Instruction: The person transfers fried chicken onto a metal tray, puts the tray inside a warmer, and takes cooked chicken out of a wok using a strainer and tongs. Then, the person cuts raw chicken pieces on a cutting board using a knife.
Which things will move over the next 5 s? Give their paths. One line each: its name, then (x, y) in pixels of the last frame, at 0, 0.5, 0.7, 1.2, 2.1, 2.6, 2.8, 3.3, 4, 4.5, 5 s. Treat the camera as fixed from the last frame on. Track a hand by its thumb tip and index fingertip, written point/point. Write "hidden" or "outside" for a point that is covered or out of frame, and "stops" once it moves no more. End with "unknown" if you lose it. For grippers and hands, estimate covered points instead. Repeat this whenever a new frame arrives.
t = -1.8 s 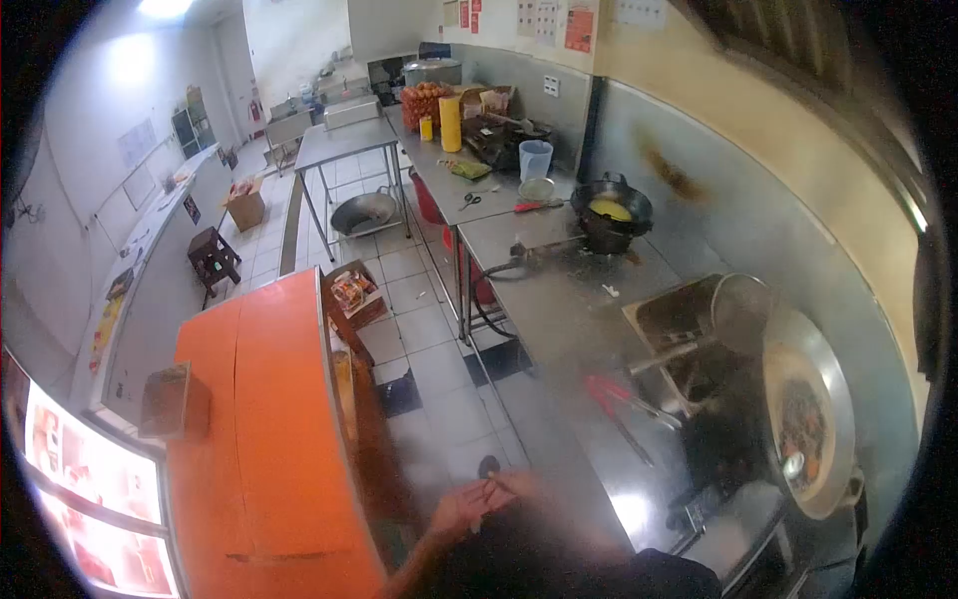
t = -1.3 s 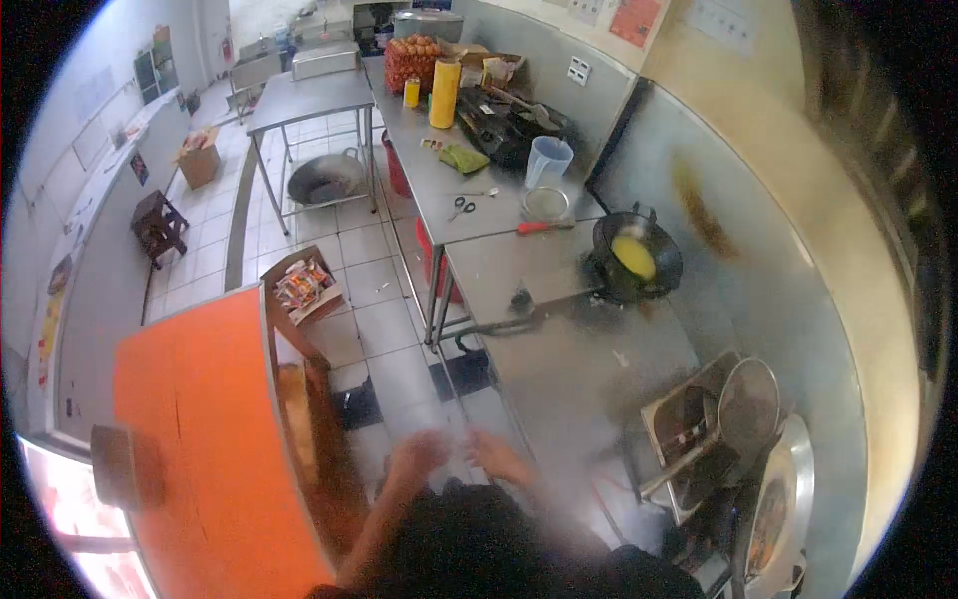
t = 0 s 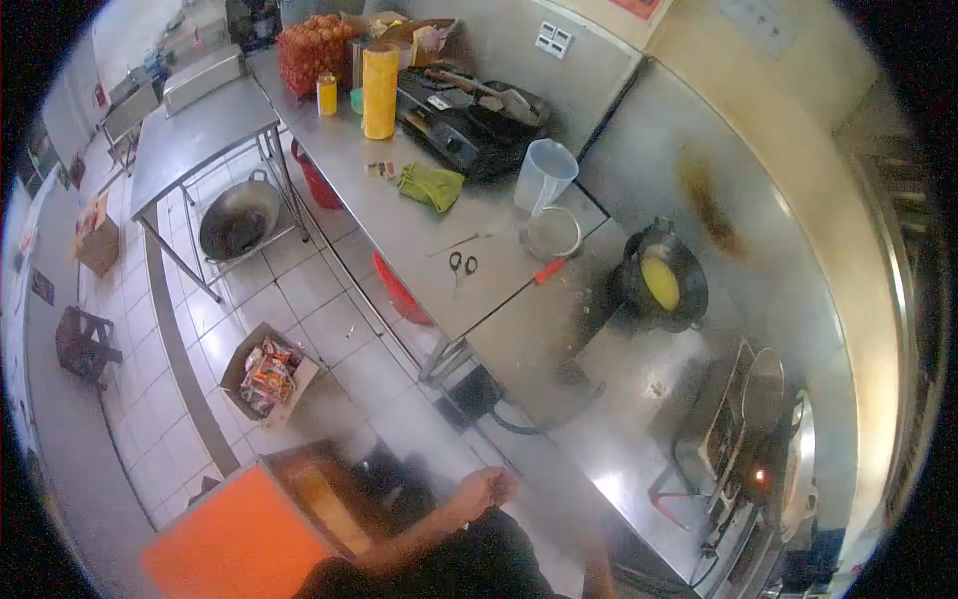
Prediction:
long-handled metal mesh strainer: (756, 407) (756, 407) (756, 407) (752, 412) (784, 376) (820, 410) (802, 418) (780, 478) (781, 486) (791, 480) (799, 469)
fried chicken pieces: (783, 481) (783, 481) (783, 481) (783, 481) (783, 481) (783, 481) (783, 481) (783, 481) (784, 490) (792, 480) (799, 467)
left hand: (497, 471)/(509, 475) (557, 478)/(562, 482) (641, 501)/(640, 505) (725, 482)/(718, 478) (747, 499)/(747, 494) (813, 492)/(812, 483) (809, 479)/(810, 470) (802, 518)/(801, 514) (795, 524)/(794, 519) (788, 525)/(787, 520) (797, 521)/(795, 517)
right hand: (560, 513)/(556, 508) (697, 519)/(704, 516) (723, 504)/(719, 510) (721, 497)/(712, 495) (710, 566)/(712, 565) (717, 565)/(711, 568) (699, 574)/(697, 575) outside outside stops

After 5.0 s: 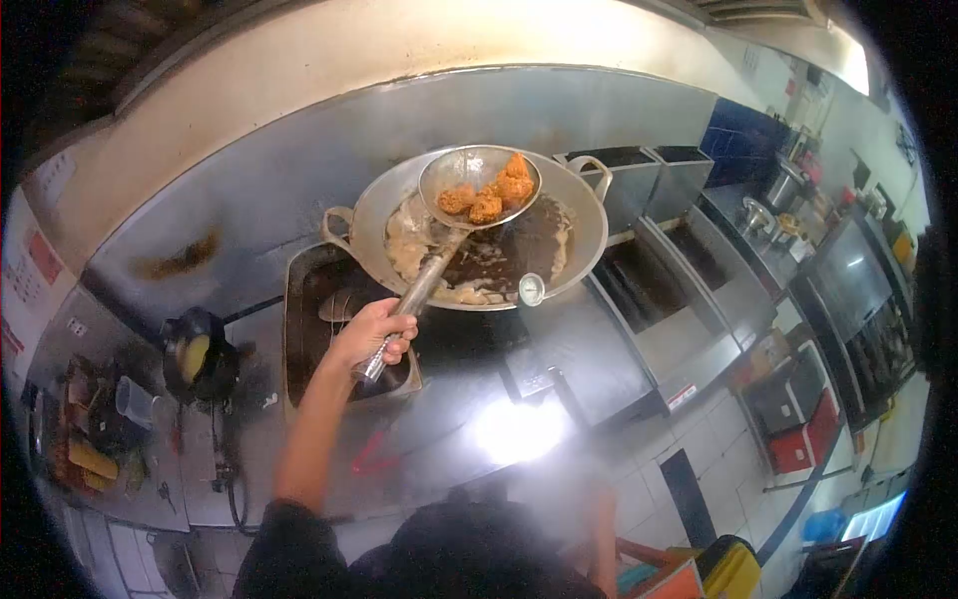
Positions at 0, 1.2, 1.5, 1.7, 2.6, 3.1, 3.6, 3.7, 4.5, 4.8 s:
long-handled metal mesh strainer: (469, 208) (443, 222) (458, 217) (464, 232) (455, 239) stops
fried chicken pieces: (489, 195) (457, 207) (473, 203) (479, 220) stops
left hand: (416, 319)/(411, 316) (395, 333)/(398, 329) (415, 320)/(407, 322) (417, 323)/(412, 326) (569, 315)/(576, 324) (713, 301)/(709, 311) (739, 319)/(733, 327) (739, 339)/(734, 345) (653, 496)/(638, 486) (457, 475)/(477, 447)
right hand: (581, 485)/(584, 478) (529, 468)/(531, 460) (536, 468)/(540, 461) (547, 472)/(551, 466) (817, 273)/(821, 260) unknown

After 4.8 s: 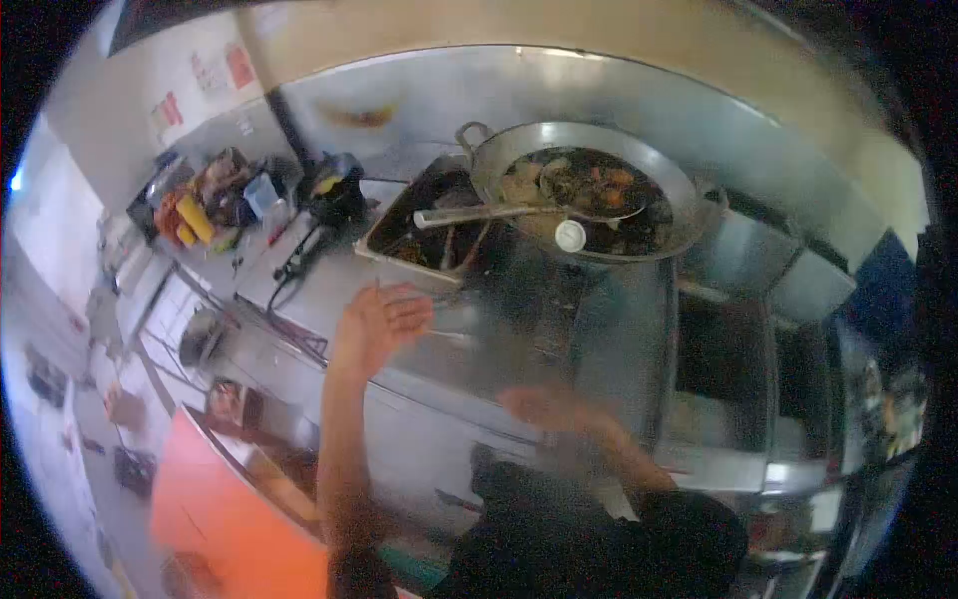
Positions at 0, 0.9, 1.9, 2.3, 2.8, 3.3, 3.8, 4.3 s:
long-handled metal mesh strainer: (566, 201) (585, 190) (542, 128) (564, 155) (593, 158) (586, 190) (596, 176) (504, 95)
fried chicken pieces: (599, 187) (599, 175) (556, 114) (579, 142) (608, 142) (599, 178) (610, 159) (520, 79)
left hand: (377, 285)/(413, 291) (454, 218)/(455, 217) (357, 179)/(355, 181) (361, 190)/(362, 189) (382, 215)/(399, 207) (404, 232)/(430, 212) (397, 223)/(422, 204) (312, 174)/(330, 159)
right hand: (507, 412)/(498, 395) (450, 382)/(461, 370) (379, 266)/(385, 262) (397, 166)/(392, 174) (436, 182)/(431, 193) (437, 200)/(429, 208) (444, 193)/(438, 197) (341, 139)/(337, 148)

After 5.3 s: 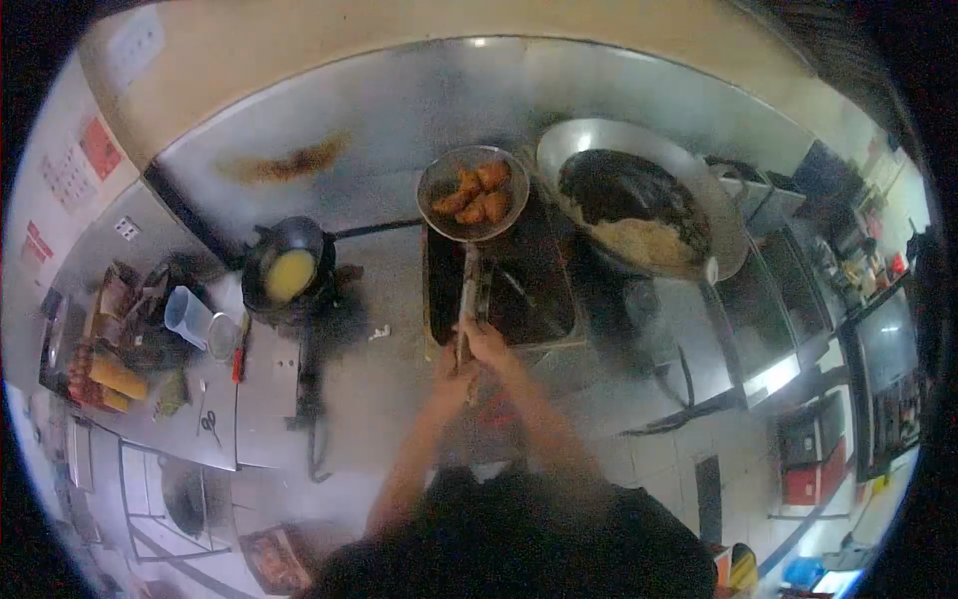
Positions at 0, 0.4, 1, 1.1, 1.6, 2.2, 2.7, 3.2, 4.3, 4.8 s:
long-handled metal mesh strainer: (473, 219) (461, 216) (454, 213) (461, 216) (458, 219) (457, 214) (460, 216) stops
fried chicken pieces: (474, 193) (462, 192) (452, 193) (458, 195) stops
black-handled knife: hidden hidden (449, 161) (449, 161) (507, 248) (531, 246) (447, 173) (441, 173) (446, 229) (443, 220)
left hand: (474, 366)/(472, 351) (468, 365)/(466, 354) (462, 362)/(469, 367) (473, 382)/(474, 376) (465, 370)/(460, 360) (460, 360)/(460, 353) (467, 376)/(462, 368) (475, 393)/(479, 391) (470, 388)/(473, 389) (472, 388)/(462, 372)
right hand: (460, 321)/(468, 336) (537, 277)/(536, 285) (472, 107)/(462, 112) (470, 106)/(453, 102) (551, 205)/(546, 208) (590, 225)/(569, 236) (460, 117)/(454, 135) (435, 120)/(441, 136) (418, 277)/(431, 267) (415, 280)/(429, 267)

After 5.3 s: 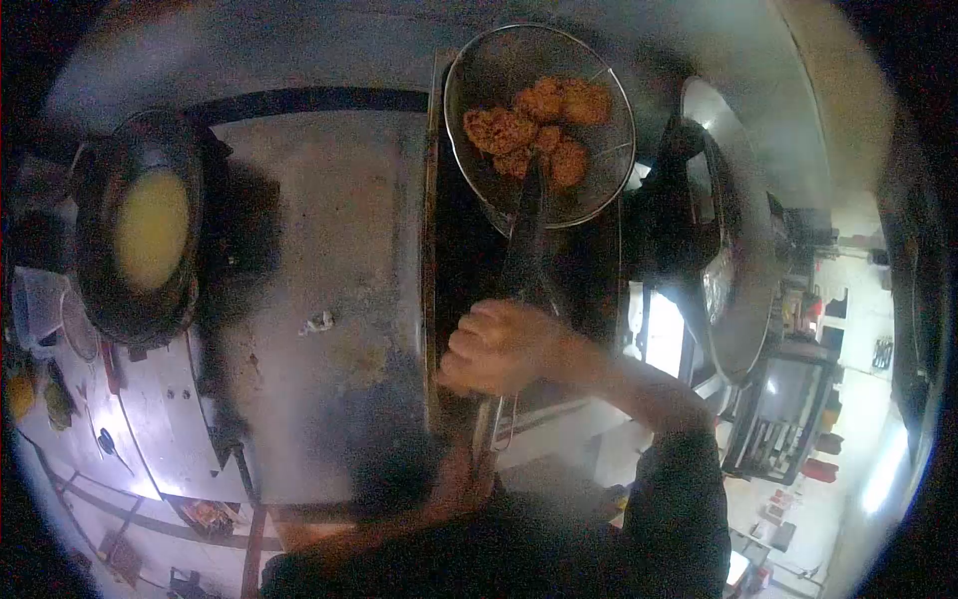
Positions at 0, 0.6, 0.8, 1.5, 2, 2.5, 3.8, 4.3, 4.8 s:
long-handled metal mesh strainer: (533, 180) (537, 181) (535, 189) (530, 184) (524, 153) stops
black-handled knife: (525, 243) (519, 244) (554, 317) (630, 515) (588, 477) (458, 469) hidden hidden hidden
left hand: (487, 463)/(467, 433) (483, 462)/(479, 444) (479, 452)/(484, 444) (472, 467)/(469, 453) (441, 510)/(434, 490) (391, 552)/(383, 536) (213, 597)/(214, 593) (182, 584)/(186, 581) (145, 529)/(149, 527)
right hand: (448, 383)/(474, 368) (444, 364)/(475, 353) (560, 455)/(570, 439) (704, 540)/(679, 540) (656, 486)/(642, 497) (518, 474)/(500, 468) (195, 553)/(188, 542) (140, 571)/(140, 568) (84, 516)/(84, 515)

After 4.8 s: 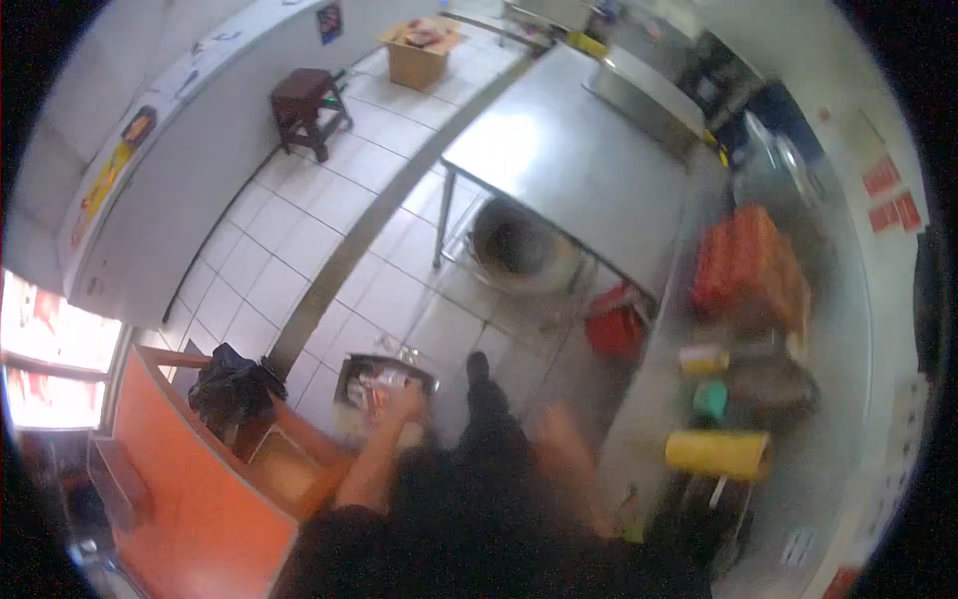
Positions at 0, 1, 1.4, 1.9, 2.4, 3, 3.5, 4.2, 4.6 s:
left hand: (426, 395)/(421, 389) (353, 298)/(349, 305) (395, 343)/(407, 349) (499, 359)/(505, 363) (446, 366)/(450, 368) (328, 318)/(330, 326) (201, 276)/(199, 281) (113, 153)/(110, 161) (109, 157)/(109, 160)
right hand: (544, 423)/(542, 404) (381, 189)/(378, 185) (323, 229)/(320, 227) (381, 308)/(376, 310) (401, 232)/(397, 231) (316, 205)/(317, 205) (229, 178)/(235, 180) (124, 135)/(123, 141) (111, 157)/(111, 163)

